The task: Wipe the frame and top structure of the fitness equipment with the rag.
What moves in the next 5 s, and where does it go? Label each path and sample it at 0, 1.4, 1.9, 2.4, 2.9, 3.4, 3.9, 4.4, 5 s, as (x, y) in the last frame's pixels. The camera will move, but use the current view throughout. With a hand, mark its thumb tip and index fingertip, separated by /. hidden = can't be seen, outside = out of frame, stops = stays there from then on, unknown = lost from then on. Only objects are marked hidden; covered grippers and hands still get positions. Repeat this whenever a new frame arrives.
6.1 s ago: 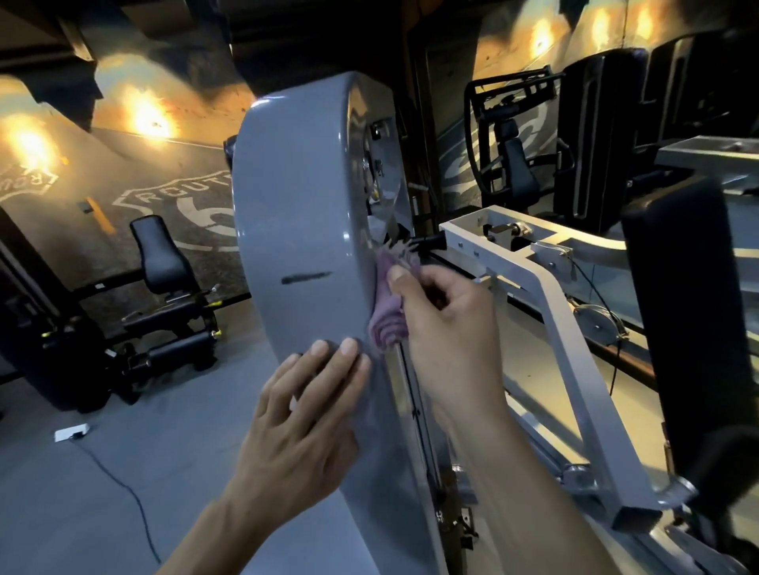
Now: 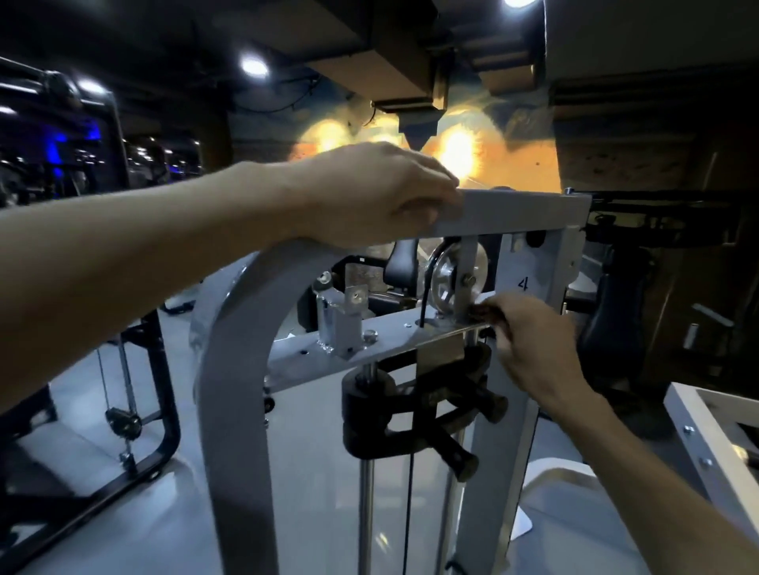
purple rag: (478, 313) (356, 359) (279, 368) (290, 380) (319, 415) (419, 378) (377, 390) (340, 387) (338, 404)
left hand: (435, 212)/(450, 207) (349, 454)/(360, 445) (320, 502)/(333, 491) (321, 496)/(326, 496) (330, 498)/(332, 499) (330, 492)/(338, 492) (335, 493)/(342, 495) (336, 498)/(338, 499) (348, 497)/(349, 441)
right hand: (494, 323)/(478, 313) (382, 379)/(362, 355) (294, 381)/(269, 364) (320, 401)/(289, 375) (348, 424)/(334, 397) (435, 392)/(431, 371) (397, 402)/(392, 379) (348, 397)/(342, 389) (357, 411)/(347, 396)

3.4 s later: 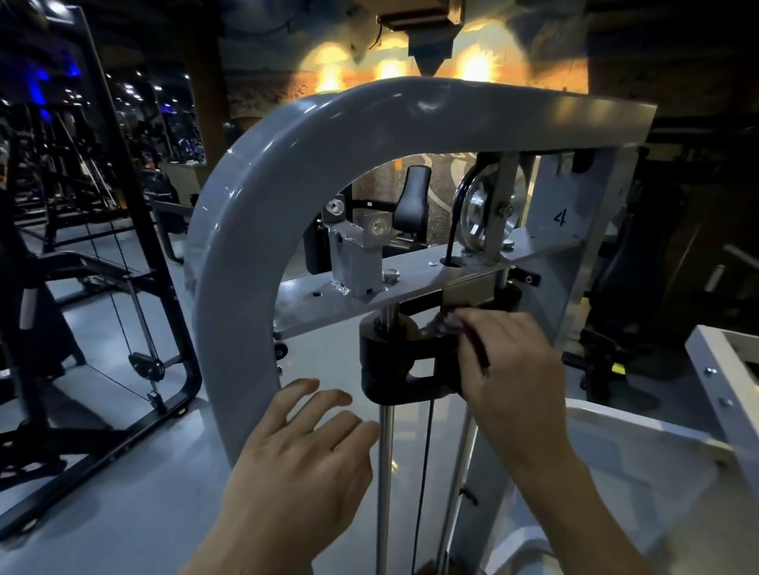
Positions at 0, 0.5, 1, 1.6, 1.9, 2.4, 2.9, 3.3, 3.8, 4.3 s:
purple rag: (446, 322) (400, 336) (359, 333) (358, 351) (497, 299) (508, 308) (455, 310) (494, 281) (460, 267) (503, 271)
left hand: (352, 441)/(361, 440) (358, 443)/(365, 443) (358, 447)/(361, 447) (372, 445)/(370, 389) (390, 428)/(395, 354) (396, 418)/(401, 353) (397, 414)/(404, 359) (397, 408)/(404, 362) (394, 403)/(403, 362) (397, 399)/(404, 363)
right hand: (464, 338)/(460, 315) (423, 349)/(417, 325) (368, 344)/(361, 335) (379, 358)/(367, 342) (526, 307)/(508, 283) (528, 320)/(512, 299) (466, 322)/(459, 308) (514, 278)/(508, 261) (493, 287)/(467, 262) (528, 277)/(510, 254)

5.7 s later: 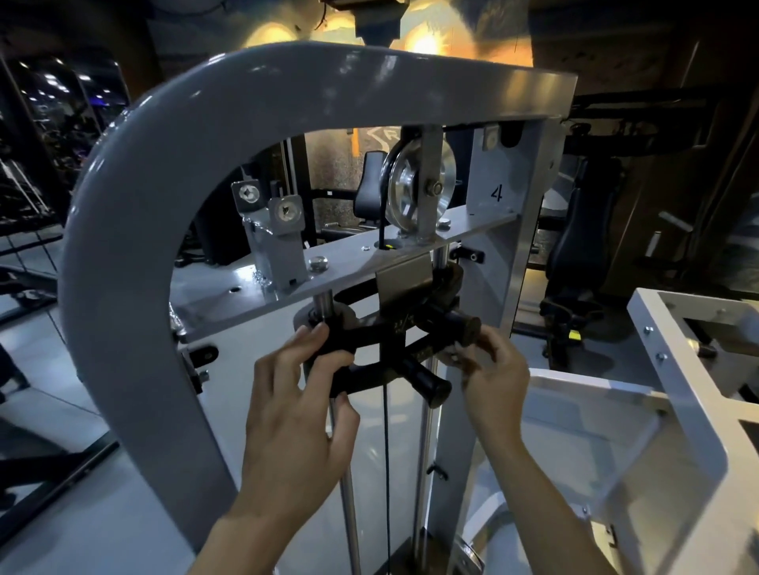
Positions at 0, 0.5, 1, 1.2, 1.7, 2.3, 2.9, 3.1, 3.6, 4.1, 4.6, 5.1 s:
purple rag: (452, 354) (426, 358) (437, 372) (426, 373) (406, 363) (357, 377) (338, 384) (300, 388) outside outside (11, 418) (137, 327)
left hand: (340, 403)/(345, 361) (336, 408)/(346, 364) (329, 451)/(331, 376) (326, 455)/(323, 377) (317, 457)/(301, 385) (317, 466)/(315, 380) (302, 490)/(309, 408) (273, 515)/(296, 443) outside outside outside/(17, 417) (135, 313)/(132, 329)
right hand: (460, 344)/(458, 327) (440, 368)/(433, 350) (452, 373)/(434, 361) (442, 381)/(427, 372) (418, 375)/(421, 353) (350, 378)/(351, 374) (335, 395)/(334, 391) (303, 383)/(305, 375) (3, 504)/outside outside (24, 392)/(26, 405) (147, 313)/(150, 323)

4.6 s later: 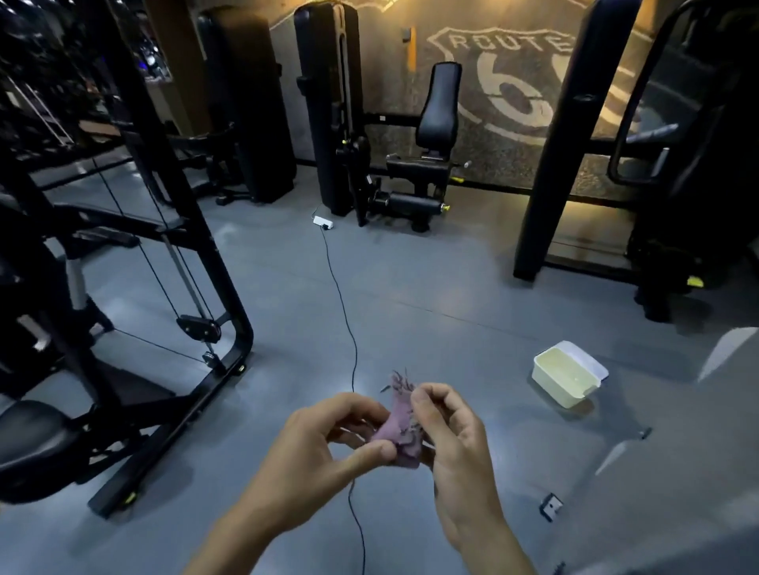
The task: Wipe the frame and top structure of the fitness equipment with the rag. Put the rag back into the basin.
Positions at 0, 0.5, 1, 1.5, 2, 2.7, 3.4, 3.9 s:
purple rag: (401, 427) (408, 289) (444, 217) (543, 219) (602, 226) (584, 283) (555, 367) (554, 378)
left hand: (396, 444)/(386, 421) (398, 270)/(394, 290) (432, 193)/(441, 213) (548, 195)/(546, 214) (609, 215)/(608, 223) (593, 275)/(589, 281) (551, 361)/(556, 363) (551, 373)/(554, 375)
right hand: (409, 391)/(408, 408) (423, 271)/(419, 283) (454, 214)/(460, 226) (547, 214)/(549, 222) (611, 218)/(608, 232) (585, 282)/(582, 289) (559, 368)/(566, 370) (555, 379)/(556, 379)

